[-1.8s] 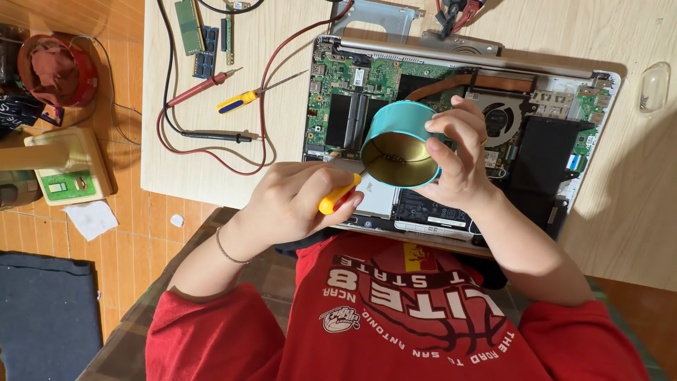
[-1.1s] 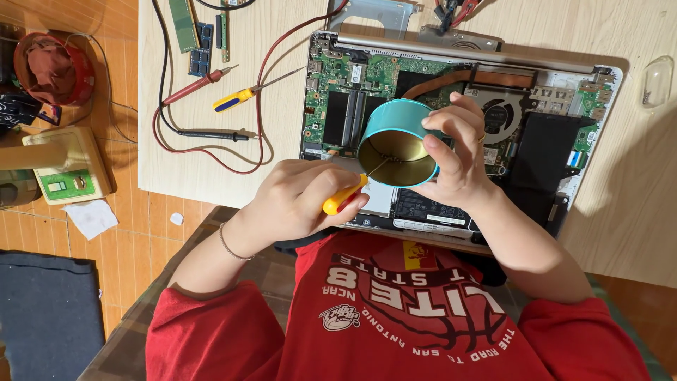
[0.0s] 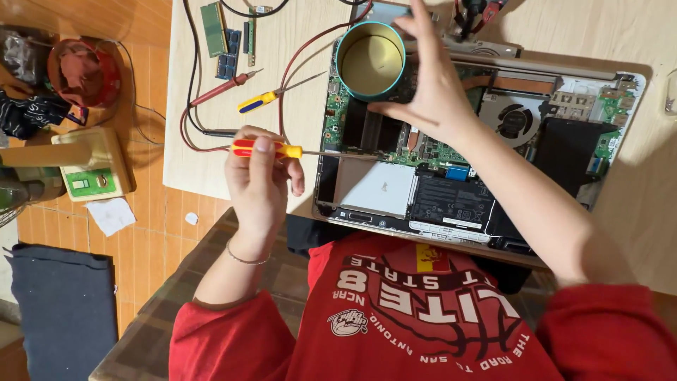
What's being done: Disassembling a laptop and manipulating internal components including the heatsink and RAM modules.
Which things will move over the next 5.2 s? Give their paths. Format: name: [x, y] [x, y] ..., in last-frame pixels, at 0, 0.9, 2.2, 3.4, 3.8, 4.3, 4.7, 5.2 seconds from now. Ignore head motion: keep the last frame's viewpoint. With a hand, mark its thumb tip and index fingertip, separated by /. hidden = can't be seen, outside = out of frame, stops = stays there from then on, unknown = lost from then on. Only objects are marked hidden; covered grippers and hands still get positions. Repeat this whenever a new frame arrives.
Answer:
yellow and red screwdriver: [298, 151] [340, 127] [341, 124] [303, 144] [306, 147] [326, 147] [359, 132] [373, 121]
left hand: [260, 138]/[275, 145] [320, 124]/[326, 129] [321, 120]/[326, 127] [278, 144]/[287, 146] [280, 147]/[289, 148] [302, 149]/[306, 147] [354, 139]/[340, 129] [372, 130]/[361, 120]
right hand: [365, 112]/outside [401, 137]/[409, 110] [402, 138]/[402, 119] [401, 117]/[408, 114] [407, 114]/[408, 110] [406, 114]/[409, 109] [421, 115]/[423, 106] [415, 133]/[415, 117]

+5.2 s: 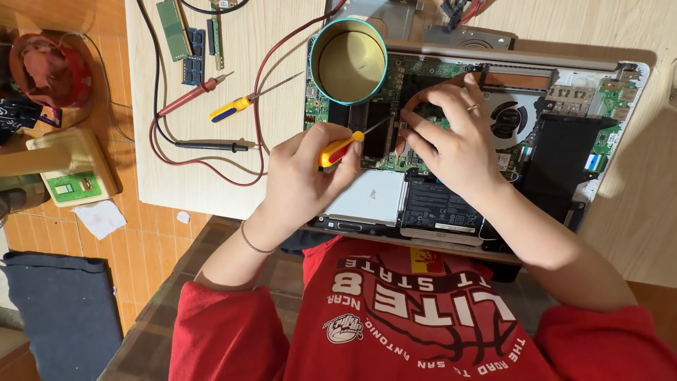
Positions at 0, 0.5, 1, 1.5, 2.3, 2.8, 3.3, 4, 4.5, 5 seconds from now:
left hand: [357, 146]/[345, 136] [357, 144]/[343, 134] [355, 130]/[336, 124] [415, 121]/[424, 114] [414, 155]/[426, 143] [402, 122]/[398, 110] [400, 120]/[390, 115] [384, 121]/[379, 120] [394, 150]/[400, 136] [378, 110]/[378, 99]
right hand: [406, 136]/[405, 120] [405, 137]/[400, 121] [405, 135]/[402, 122] [413, 140]/[419, 117] [410, 141]/[419, 125] [403, 152]/[415, 113] [397, 149]/[412, 115] [397, 147]/[412, 116] [397, 148]/[414, 108] [395, 145]/[405, 113]

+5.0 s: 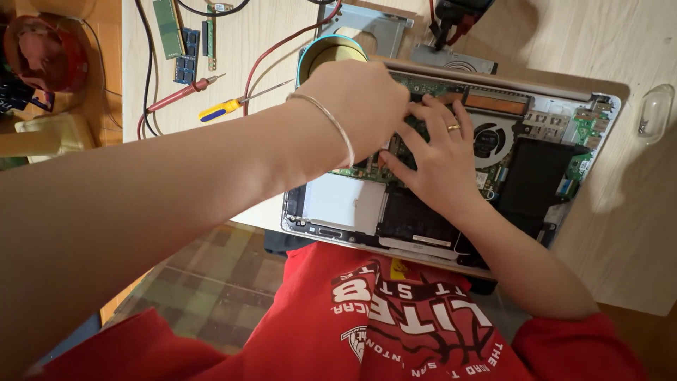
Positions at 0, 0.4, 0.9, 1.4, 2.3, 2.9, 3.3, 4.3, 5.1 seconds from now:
teal round tin: [332, 57] [332, 57] [332, 57] [332, 57] [332, 57] [332, 57] [332, 57] [364, 117] [371, 129]
yellow and red screwdriver: hidden hidden hidden hidden hidden hidden hidden [266, 174] [328, 201]
left hand: [373, 118]/[373, 108] [360, 167]/[359, 171] [397, 131]/[392, 123] [368, 146]/[387, 131] [340, 141]/[355, 128] [394, 140]/[409, 143] [344, 156]/[343, 144] [264, 192]/[246, 180] [333, 214]/[317, 202]
right hand: [386, 153]/[398, 124] [395, 150]/[403, 124] [387, 131]/[390, 123] [389, 136]/[392, 128] [389, 122]/[391, 120] [393, 135]/[401, 104] [404, 129]/[392, 128] [364, 150]/[385, 74] [374, 142]/[398, 135]

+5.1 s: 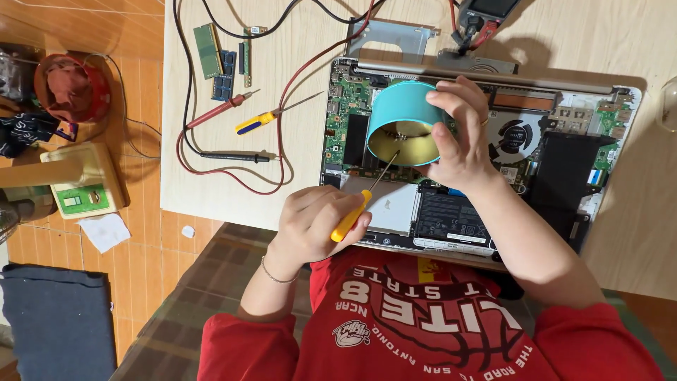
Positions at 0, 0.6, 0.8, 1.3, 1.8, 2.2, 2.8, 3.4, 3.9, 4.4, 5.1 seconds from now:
teal round tin: [405, 124] [403, 125] [405, 124] [380, 99] [359, 83] stops
yellow and red screwdriver: [365, 196] [375, 189] [372, 194] [314, 186] [340, 182] [365, 151] [367, 141] stops
left hand: [369, 209]/[356, 197] [378, 204]/[366, 192] [373, 207]/[362, 195] [285, 193]/[291, 184] [311, 182]/[320, 180] [346, 150]/[351, 149] [347, 138]/[353, 141] [346, 140]/[353, 142] [347, 140]/[353, 141] stops
right hand: [401, 140]/[435, 126] [407, 137]/[422, 126] [397, 143]/[426, 123] [367, 143]/[405, 45] [453, 97]/[457, 94] [449, 123]/[441, 120] [445, 132]/[437, 131] [446, 133]/[437, 130] [443, 130]/[433, 124] [440, 130]/[432, 125] [437, 133]/[432, 127]

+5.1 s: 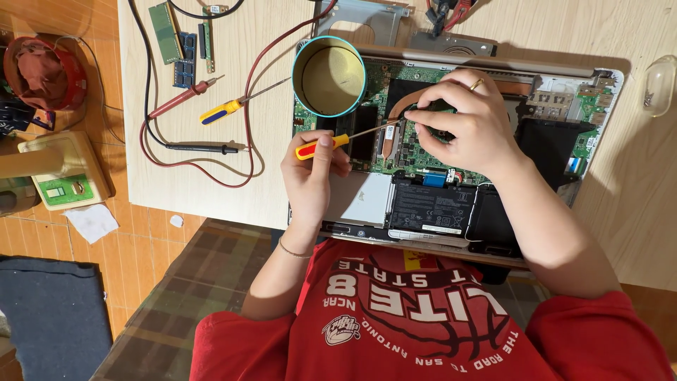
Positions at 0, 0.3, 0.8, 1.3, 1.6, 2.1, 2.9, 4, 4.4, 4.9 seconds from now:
yellow and red screwdriver: [345, 140] [345, 139] [326, 147] [308, 155] [307, 157] [296, 161] [304, 161] [335, 152] [362, 150] [368, 148]
left hand: [325, 139]/[331, 138] [325, 139]/[331, 138] [304, 147]/[313, 145] [283, 156]/[291, 153] [282, 157]/[291, 154] [270, 164]/[280, 159] [278, 163]/[286, 158] [316, 156]/[318, 148] [357, 157]/[350, 148] [367, 156]/[357, 147]
right hand: [416, 125]/[411, 119] [411, 127]/[408, 119] [409, 128]/[411, 123] [405, 143]/[411, 121] [405, 144]/[414, 122] [416, 130]/[412, 125] [402, 144]/[413, 141] [414, 126]/[410, 125] stops

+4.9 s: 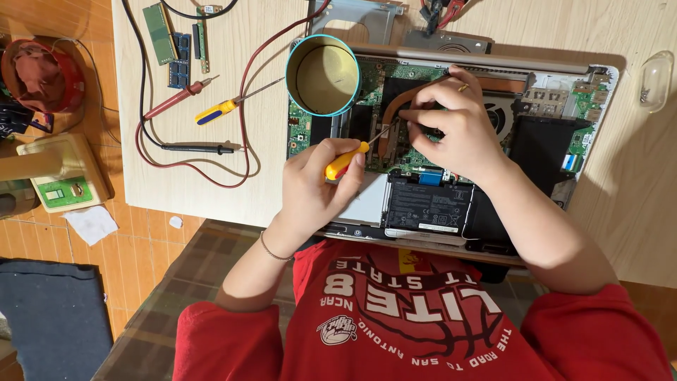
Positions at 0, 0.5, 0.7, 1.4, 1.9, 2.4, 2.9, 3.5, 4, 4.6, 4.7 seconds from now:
yellow and red screwdriver: [363, 147] [384, 131] hidden hidden hidden hidden hidden hidden hidden hidden hidden
left hand: [362, 155]/[353, 146] [380, 148]/[388, 137] [396, 132]/[411, 120] [412, 131]/[415, 122] [412, 131]/[427, 115] [412, 133]/[410, 126] [404, 150]/[423, 141] [407, 131]/[405, 132] [426, 130]/[433, 118] [397, 132]/[408, 126] [403, 136]/[417, 128]
right hand: [410, 129]/[407, 123] [411, 133]/[406, 121] [408, 133]/[409, 118] [406, 132]/[417, 119] [409, 136]/[415, 126] [410, 136]/[421, 127] [409, 130]/[420, 122] [412, 124]/[414, 112] [415, 118]/[422, 96] [413, 123]/[413, 115] [407, 125]/[408, 111]

